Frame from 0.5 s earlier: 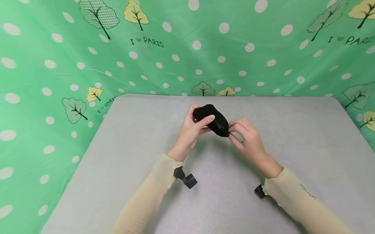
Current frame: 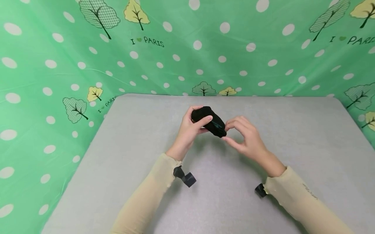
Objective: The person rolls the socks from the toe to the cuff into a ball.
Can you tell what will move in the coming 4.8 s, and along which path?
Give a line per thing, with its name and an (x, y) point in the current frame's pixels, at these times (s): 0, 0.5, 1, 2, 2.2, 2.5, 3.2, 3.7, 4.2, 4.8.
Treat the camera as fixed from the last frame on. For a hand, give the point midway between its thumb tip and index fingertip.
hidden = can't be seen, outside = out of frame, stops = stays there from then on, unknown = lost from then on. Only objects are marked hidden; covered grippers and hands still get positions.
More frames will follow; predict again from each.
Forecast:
black sock bundle: (209, 120) (209, 121) (208, 123) (213, 129) (212, 131) (211, 131) (220, 128) (216, 128) (216, 123) (213, 124)
left hand: (206, 113) (208, 114) (209, 116) (212, 125) (211, 124) (208, 124) (217, 126) (216, 122) (213, 121) (211, 119)
right hand: (222, 134) (221, 131) (213, 135) (220, 128) (221, 129) (214, 136) (227, 123) (222, 129) (220, 127) (221, 124)

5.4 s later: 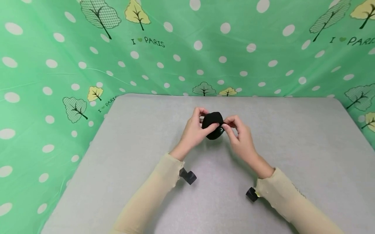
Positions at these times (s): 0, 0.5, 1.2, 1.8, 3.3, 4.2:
black sock bundle: (213, 125) (216, 126) (215, 126) (218, 127) (222, 122) (224, 124)
right hand: (223, 125) (225, 122) (226, 123) (228, 122) (225, 114) (235, 118)

